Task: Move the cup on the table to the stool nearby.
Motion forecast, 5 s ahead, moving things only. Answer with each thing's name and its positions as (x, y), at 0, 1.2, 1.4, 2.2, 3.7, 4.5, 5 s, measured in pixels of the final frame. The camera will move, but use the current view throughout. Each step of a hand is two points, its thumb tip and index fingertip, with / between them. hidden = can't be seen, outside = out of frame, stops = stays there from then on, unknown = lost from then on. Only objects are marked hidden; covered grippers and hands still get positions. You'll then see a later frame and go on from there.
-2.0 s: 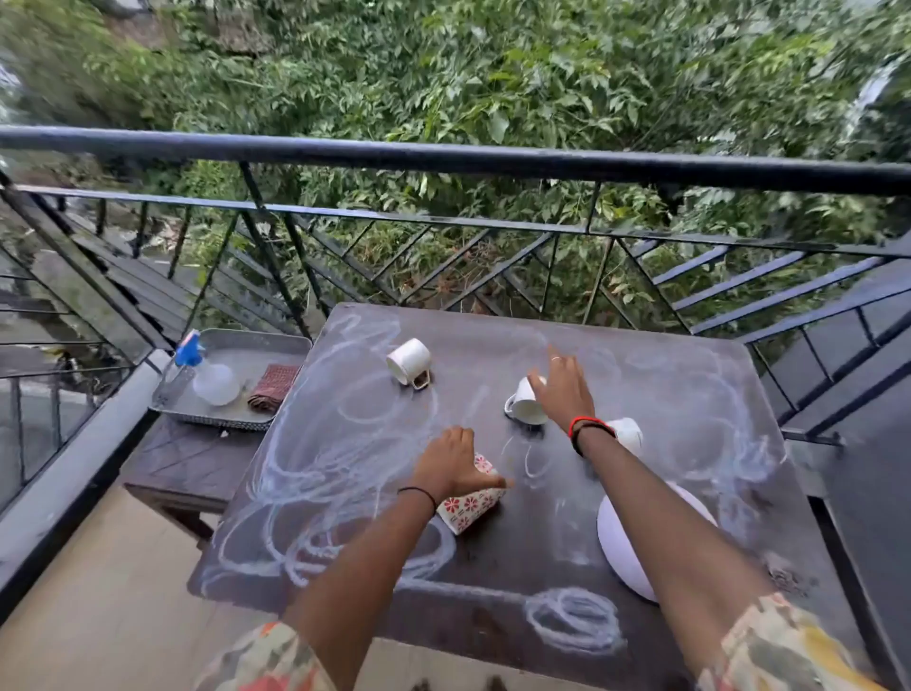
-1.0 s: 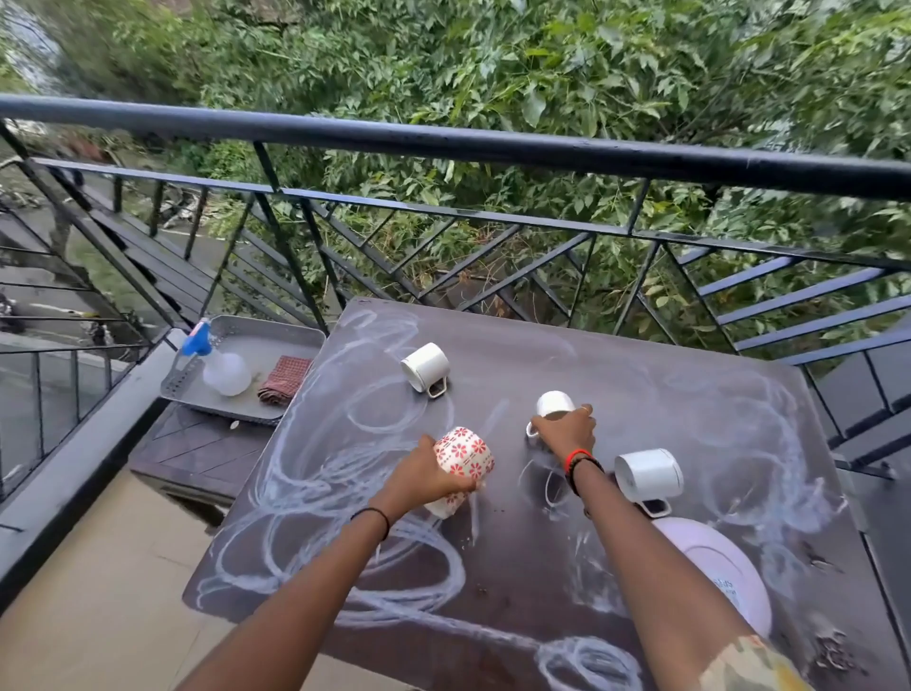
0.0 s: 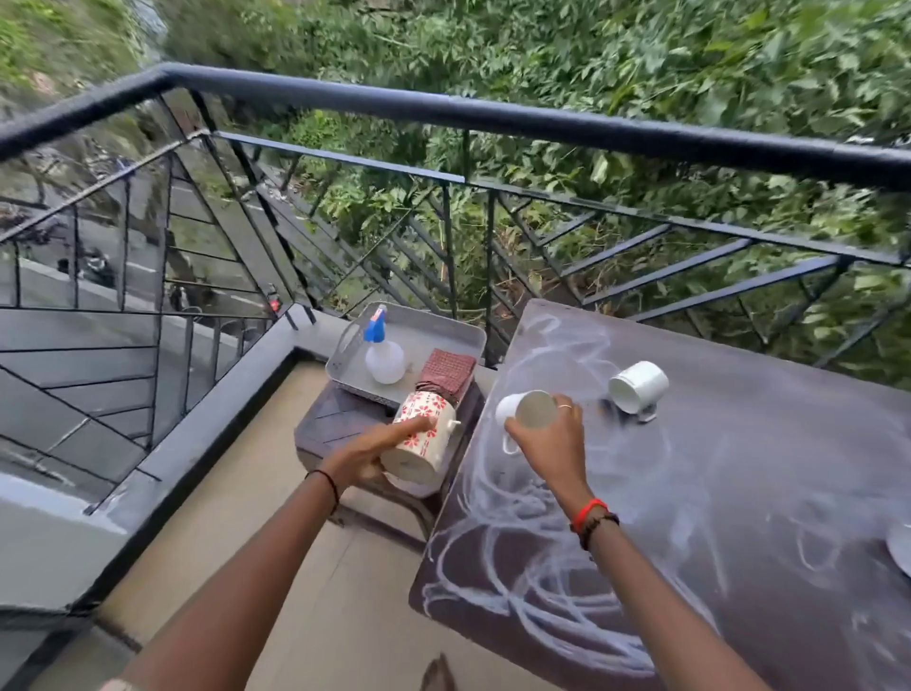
red floral mug: (420, 435) (318, 414) stops
small white cup: (525, 413) (362, 439) stops
white mug: (638, 388) (638, 388) (638, 388) (638, 388) (641, 387) (570, 375) (393, 425)
white mug: (901, 547) hidden hidden hidden outside (767, 461) (479, 394)
left hand: (433, 432)/(430, 447) (334, 427)/(311, 406) (336, 427)/(313, 401) (308, 436)/(290, 429) (669, 400)/(620, 379) (589, 379)/(555, 362) (380, 408)/(392, 409)
right hand: (506, 422)/(541, 399) (357, 453)/(368, 424) (350, 453)/(362, 426) (381, 420)/(400, 404) outside (734, 444)/(754, 449) (459, 410)/(489, 370)

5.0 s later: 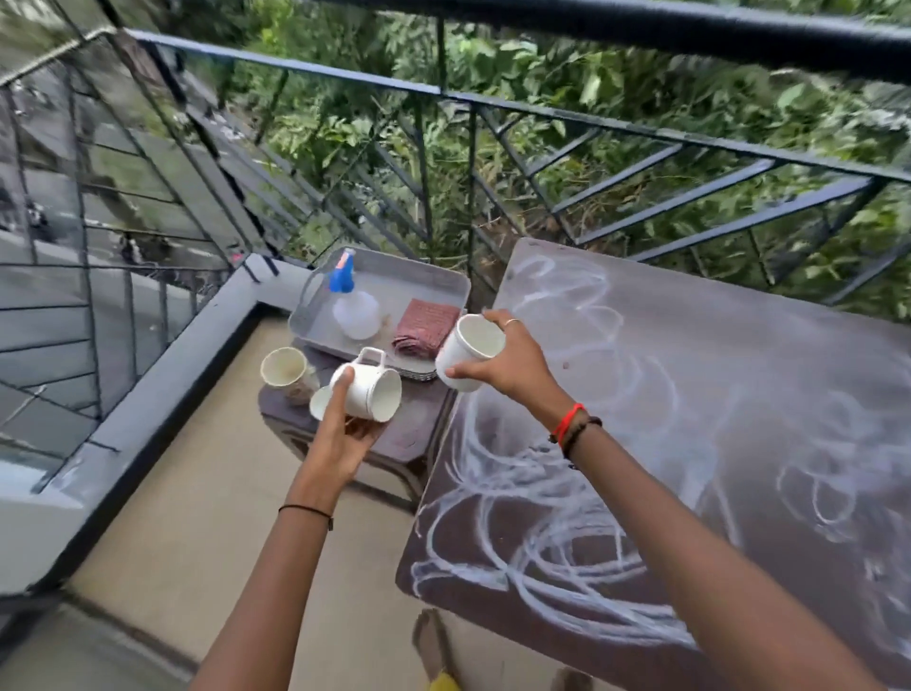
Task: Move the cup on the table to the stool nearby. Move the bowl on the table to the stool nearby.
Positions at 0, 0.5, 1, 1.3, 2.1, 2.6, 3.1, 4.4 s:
white mug: (367, 390) (343, 435) (358, 443) (362, 445) (366, 436) (363, 428) stops
white mug: (470, 350) (378, 389) (381, 402) (373, 400) (362, 388) (360, 383) stops
left hand: (350, 371)/(366, 371) (336, 415)/(355, 428) (352, 420)/(369, 440) (353, 424)/(374, 443) (354, 418)/(378, 438) (357, 431)/(380, 437) (338, 443)/(360, 459) outside
right hand: (446, 370)/(480, 322) (371, 418)/(371, 364) (378, 407)/(363, 381) (383, 388)/(352, 381) (383, 388)/(348, 368) (383, 380)/(345, 359) (417, 372)/(409, 357) outside

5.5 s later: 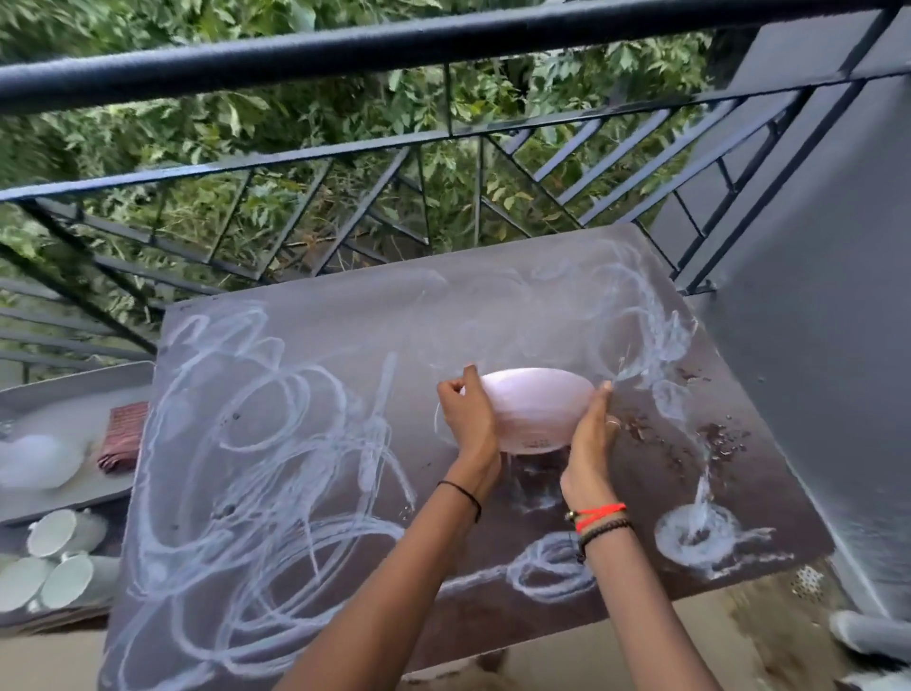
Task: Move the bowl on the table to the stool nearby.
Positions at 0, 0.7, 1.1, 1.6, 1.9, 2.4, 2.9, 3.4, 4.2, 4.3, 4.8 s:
pink bowl: (534, 409) (127, 483) (9, 528) (74, 531) (99, 536) (145, 542) (158, 536) (156, 536) (157, 537) (156, 537) (125, 544)
left hand: (461, 373)/(464, 388) (51, 521)/(39, 490) outside (53, 595)/(34, 574) (71, 601)/(47, 579) (140, 595)/(105, 586) (136, 592)/(115, 602) (126, 590)/(109, 608) (129, 584)/(120, 605) (129, 587)/(120, 609) (5, 647)/outside
right hand: (599, 381)/(572, 402) (200, 447)/(199, 430) (48, 481)/(53, 474) (107, 478)/(113, 469) (112, 472)/(126, 463) (141, 474)/(160, 466) (164, 480)/(180, 470) (174, 477)/(190, 471) (177, 487)/(186, 469) (176, 486)/(185, 469) (161, 484)/(166, 469)

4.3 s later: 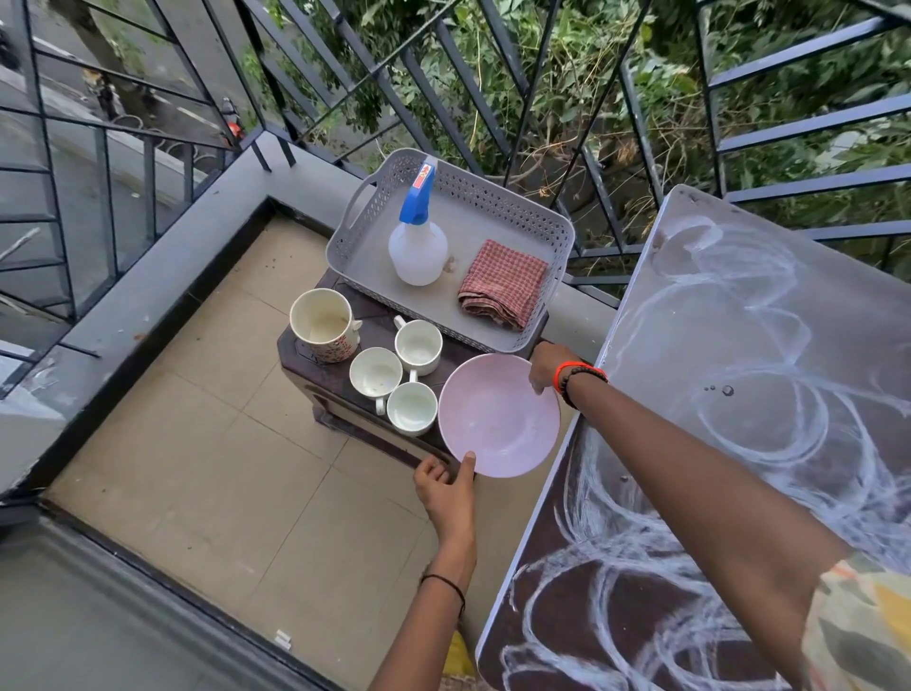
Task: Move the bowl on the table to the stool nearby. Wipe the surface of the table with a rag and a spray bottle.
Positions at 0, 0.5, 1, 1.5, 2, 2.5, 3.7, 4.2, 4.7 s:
spray bottle with blue nozzle: (417, 242) (417, 242) (417, 242) (417, 242) (423, 240) (420, 241) (451, 176) (594, 275) (715, 394)
red checkered rag: (503, 284) (503, 284) (503, 284) (503, 284) (499, 284) (498, 282) (576, 201) (837, 356) outside
left hand: (472, 453)/(437, 456) (422, 466)/(416, 473) (386, 279)/(351, 245) (443, 231)/(378, 191) (433, 222)/(413, 191) (436, 218)/(420, 184) (498, 110)/(502, 96) (722, 193)/(666, 219) outside/(866, 331)
right hand: (538, 378)/(541, 360) (545, 373)/(542, 354) (558, 254)/(552, 262) (506, 265)/(513, 245) (489, 280)/(517, 260) (499, 280)/(514, 262) (578, 206)/(582, 193) (834, 349)/(807, 324) outside

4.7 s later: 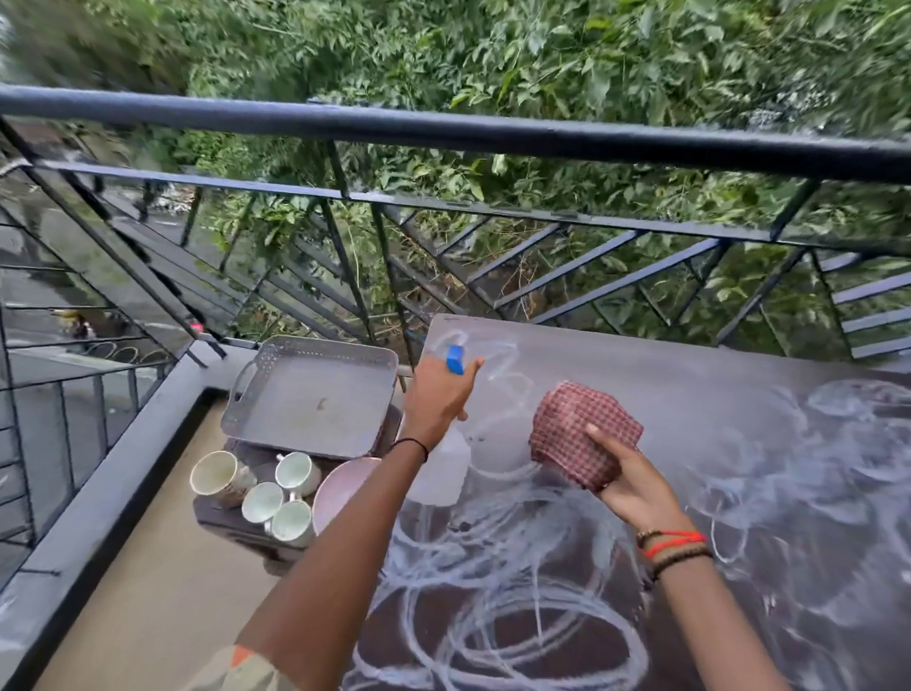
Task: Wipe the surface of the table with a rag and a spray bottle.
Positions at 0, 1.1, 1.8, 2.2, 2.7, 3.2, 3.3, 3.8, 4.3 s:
spray bottle with blue nozzle: (441, 445) (419, 541) (401, 467) (381, 442) (381, 428) (380, 425) (380, 422) (368, 433) (364, 443)
red checkered rag: (584, 433) (591, 431) (529, 436) (525, 373) (535, 383) (471, 366) (493, 377) (456, 322) (507, 356)
left hand: (479, 355)/(459, 389) (441, 425)/(430, 463) (421, 367)/(412, 399) (402, 348)/(393, 388) (402, 338)/(394, 377) (399, 333)/(392, 370) (396, 332)/(391, 367) (383, 344)/(378, 377) (380, 351)/(378, 380)
right hand: (586, 432)/(580, 419) (594, 425)/(586, 415) (500, 460)/(505, 424) (489, 385)/(498, 357) (510, 404)/(519, 375) (452, 398)/(455, 366) (473, 406)/(475, 376) (430, 344)/(438, 318) (482, 375)/(493, 346)

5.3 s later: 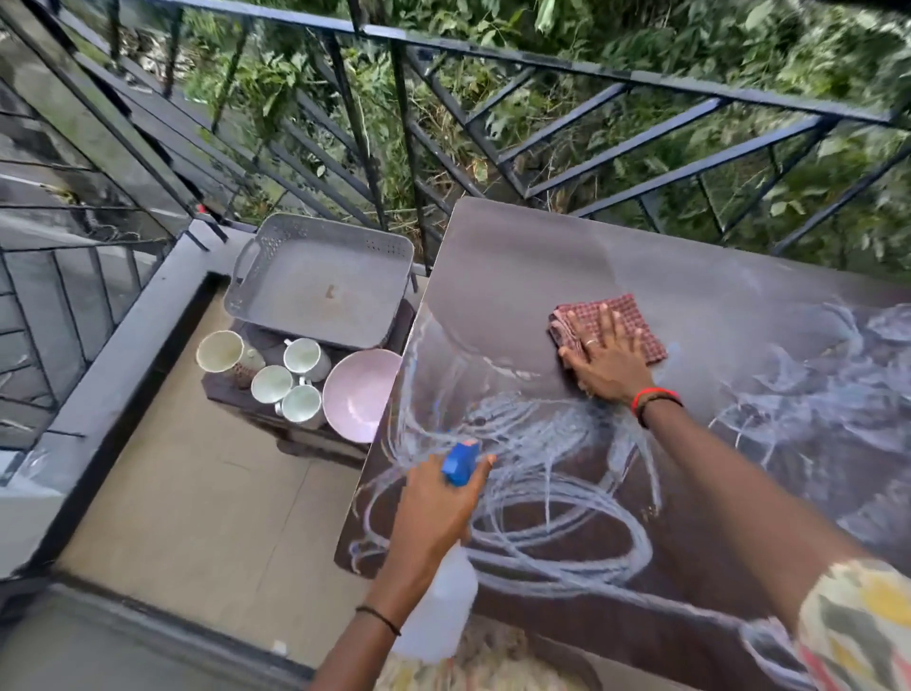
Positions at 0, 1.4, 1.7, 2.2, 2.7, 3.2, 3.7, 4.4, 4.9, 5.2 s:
spray bottle with blue nozzle: (441, 577) (390, 632) (388, 611) (383, 597) (353, 610) (320, 591) (302, 535) (296, 459) (300, 457) (312, 458)
red checkered rag: (606, 333) (486, 424) (569, 479) (478, 479) (453, 470) (478, 440) (409, 505) (430, 383) (431, 318) (394, 491)
left hand: (490, 452)/(479, 472) (412, 480)/(409, 508) (410, 461)/(409, 500) (399, 454)/(396, 498) (360, 460)/(358, 485) (325, 443)/(328, 464) (306, 393)/(311, 434) (311, 335)/(310, 375) (318, 340)/(312, 376) (327, 338)/(322, 377)
right hand: (565, 350)/(575, 315) (453, 464)/(447, 420) (544, 515)/(534, 465) (449, 535)/(436, 485) (418, 534)/(404, 488) (453, 483)/(439, 438) (393, 563)/(369, 520) (410, 427)/(395, 387) (397, 364)/(388, 330) (369, 550)/(349, 511)

